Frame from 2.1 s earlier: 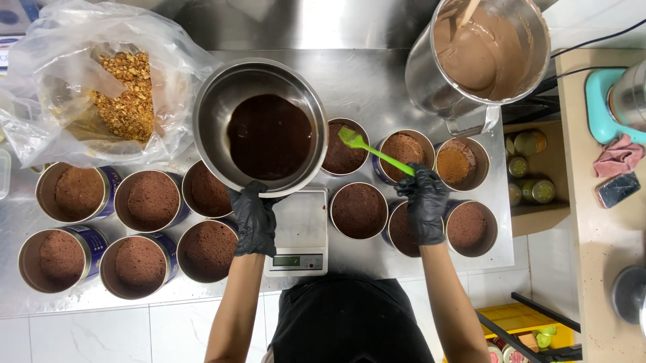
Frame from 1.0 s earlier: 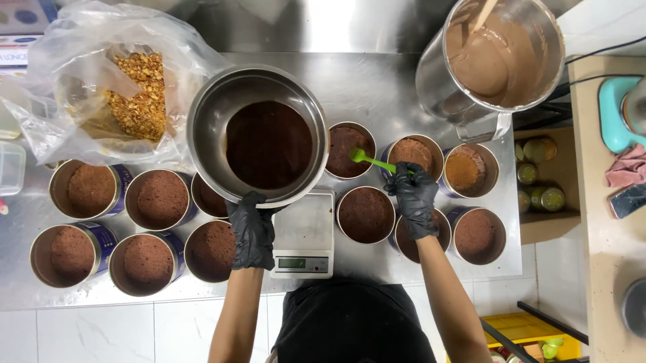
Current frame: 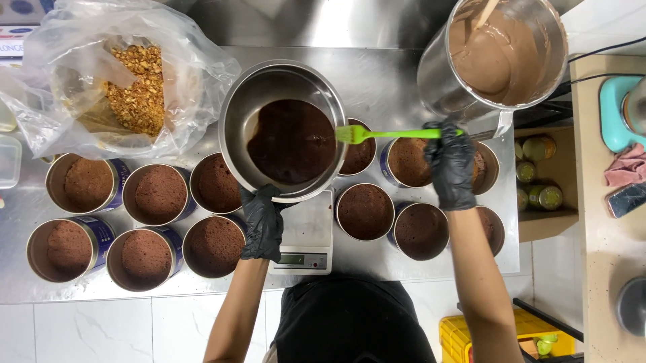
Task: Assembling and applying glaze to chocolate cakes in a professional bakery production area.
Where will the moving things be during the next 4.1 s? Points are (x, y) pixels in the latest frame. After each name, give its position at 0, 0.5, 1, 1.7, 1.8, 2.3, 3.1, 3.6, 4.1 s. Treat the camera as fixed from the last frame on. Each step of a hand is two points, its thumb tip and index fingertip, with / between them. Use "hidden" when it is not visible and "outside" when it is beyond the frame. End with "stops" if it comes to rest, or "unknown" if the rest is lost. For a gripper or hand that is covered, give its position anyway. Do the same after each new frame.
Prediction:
steel bowl of dark syrup: (284, 131) (265, 128) (264, 126) (273, 135) (276, 133) (279, 135) (270, 136) (261, 135) (264, 136)
green silicone pastry brush: (400, 134) (375, 146) (369, 129) (378, 154) (359, 160) (395, 157) (365, 148) (348, 145) (376, 152)
left hand: (275, 189)/(251, 167) (257, 187)/(238, 169) (255, 183)/(237, 165) (263, 190)/(242, 169) (266, 189)/(247, 168) (269, 188)/(248, 168) (261, 195)/(245, 178) stops
right hand: (446, 126)/(433, 128) (396, 129)/(393, 127) (381, 130)/(379, 125) (399, 174)/(396, 160) (390, 176)/(383, 162) (422, 165)/(415, 159) (372, 166)/(373, 158) (366, 181)/(354, 160) (400, 178)/(398, 165)

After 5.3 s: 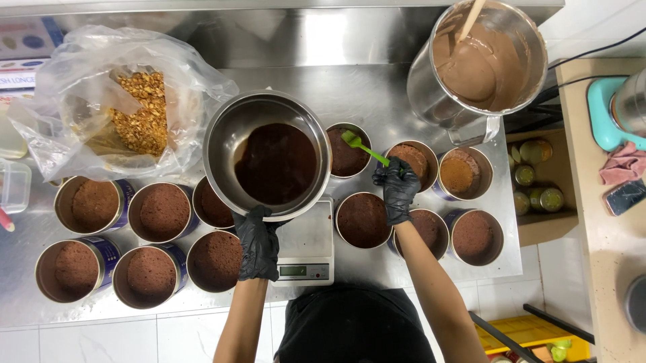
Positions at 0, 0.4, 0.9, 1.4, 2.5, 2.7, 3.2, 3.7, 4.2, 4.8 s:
steel bowl of dark syrup: (268, 156) (269, 156) (270, 153) (269, 153) (278, 156) (299, 156) (340, 161) (345, 162) (347, 170) (356, 164)
green silicone pastry brush: (372, 153) (370, 166) (380, 154) (359, 163) (406, 153) (367, 169) (432, 179) (442, 183) (459, 195) (445, 184)
left hand: (265, 210)/(247, 193) (266, 211)/(250, 195) (268, 211)/(247, 192) (266, 209)/(249, 192) (272, 211)/(258, 197) (289, 210)/(272, 192) (325, 212)/(303, 189) (336, 215)/(316, 196) (339, 223)/(316, 205) (344, 219)/(323, 197)
right hand: (393, 162)/(388, 160) (387, 174)/(385, 169) (386, 153)/(388, 154) (363, 157)/(366, 163) (448, 155)/(437, 155) (404, 169)/(395, 165) (473, 183)/(460, 181) (472, 190)/(465, 185) (476, 201)/(474, 190) (488, 192)/(474, 184)

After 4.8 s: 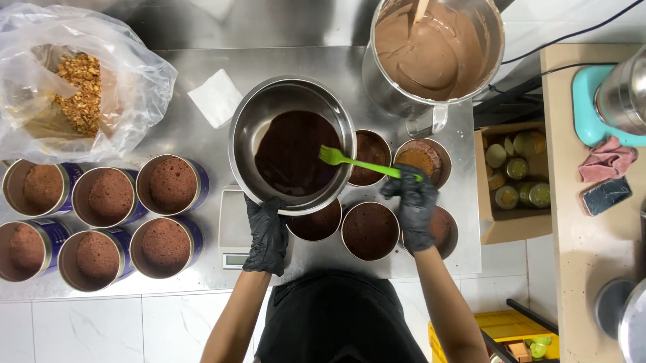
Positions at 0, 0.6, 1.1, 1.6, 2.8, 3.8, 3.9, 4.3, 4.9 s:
steel bowl of dark syrup: (293, 145) (271, 138) (267, 145) (279, 144) (269, 148) (273, 149) (277, 149) (280, 147) (267, 144)
green silicone pastry brush: (371, 166) (387, 169) (385, 179) (406, 166) (391, 158) (403, 169) (391, 170) (378, 165) (383, 163)
left hand: (278, 201)/(258, 179) (262, 196)/(244, 177) (258, 202)/(242, 184) (267, 200)/(246, 179) (265, 206)/(246, 185) (265, 207)/(243, 184) (266, 207)/(243, 184) (267, 202)/(243, 180) (258, 202)/(236, 179)
right hand: (413, 175)/(402, 166) (428, 175)/(419, 172) (412, 181)/(406, 175) (443, 176)/(432, 171) (420, 166)/(414, 163) (432, 181)/(426, 173) (432, 179)/(422, 172) (413, 171)/(402, 166) (404, 162)/(405, 157)

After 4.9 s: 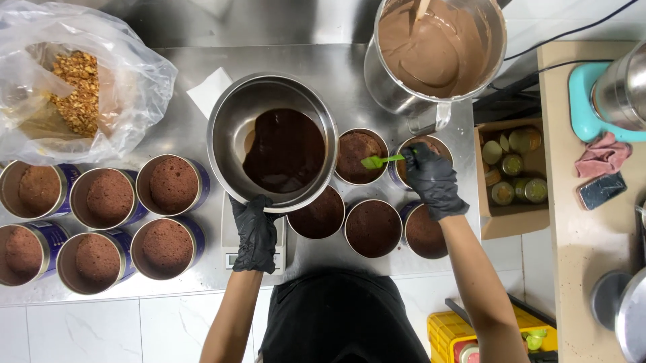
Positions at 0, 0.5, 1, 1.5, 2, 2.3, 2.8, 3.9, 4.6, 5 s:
steel bowl of dark syrup: (273, 142) (272, 145) (287, 147) (275, 144) (267, 144) (268, 147) (279, 146) (263, 146) (286, 147) (286, 146)
green silicone pastry brush: (389, 158) (381, 160) (361, 163) (398, 166) (389, 166) (394, 174) (360, 164) (384, 171) (354, 159) (418, 151)
right hand: (409, 156)/(410, 152) (396, 182)/(393, 172) (390, 177)/(386, 166) (429, 174)/(422, 170) (405, 175)/(404, 171) (406, 184)/(406, 175) (392, 176)/(384, 167) (402, 181)/(400, 172) (389, 157)/(382, 153) (448, 148)/(441, 147)

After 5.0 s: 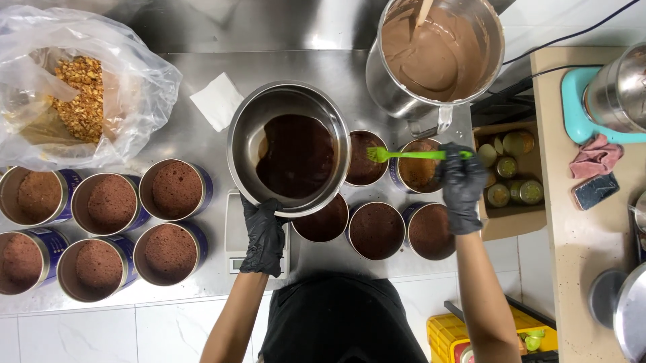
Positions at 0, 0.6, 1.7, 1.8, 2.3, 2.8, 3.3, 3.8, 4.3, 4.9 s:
steel bowl of dark syrup: (289, 149) (278, 150) (285, 148) (286, 148) (278, 147) (269, 146) (267, 144) (265, 149) (272, 150) (265, 148)
green silicone pastry brush: (420, 154) (384, 159) (350, 167) (362, 169) (376, 169) (375, 156) (378, 147) (368, 164) (372, 158) (385, 164)
left hand: (275, 203)/(251, 182) (266, 205)/(245, 183) (271, 203)/(248, 179) (272, 203)/(249, 178) (266, 203)/(240, 180) (259, 204)/(239, 182) (257, 201)/(240, 181) (255, 204)/(238, 185) (260, 202)/(240, 182) (256, 201)/(244, 186)
right hand: (449, 152)/(442, 150) (392, 157)/(395, 154) (373, 179)/(371, 165) (383, 174)/(379, 162) (389, 164)/(387, 159) (383, 139)/(386, 139) (390, 155)/(389, 151) (381, 172)/(382, 167) (410, 168)/(404, 161) (417, 169)/(409, 166)

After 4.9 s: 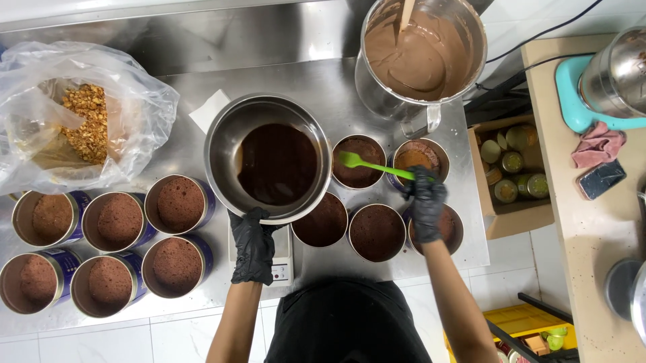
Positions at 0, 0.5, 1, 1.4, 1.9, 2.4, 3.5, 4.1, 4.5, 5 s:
steel bowl of dark syrup: (268, 159) (254, 167) (277, 160) (329, 164) (366, 179) (356, 194) (372, 185) (359, 186) (360, 190) (365, 190)
green silicone pastry brush: (386, 169) (372, 177) (407, 178) (396, 186) (496, 181) (474, 174) (478, 175) (477, 180) (485, 174) (450, 186)
left hand: (261, 212)/(249, 197) (248, 220)/(239, 205) (262, 213)/(252, 195) (308, 217)/(294, 194) (359, 235)/(338, 214) (367, 253)/(342, 238) (375, 242)/(349, 227) (368, 244)/(342, 230) stops
right hand: (418, 172)/(409, 170) (394, 177)/(389, 177) (433, 192)/(428, 187) (427, 196)/(423, 188) (540, 183)/(524, 184) (502, 174)/(497, 173) (516, 171)/(502, 169) (499, 172)/(494, 169) (509, 170)/(504, 165) (485, 175)/(474, 176)

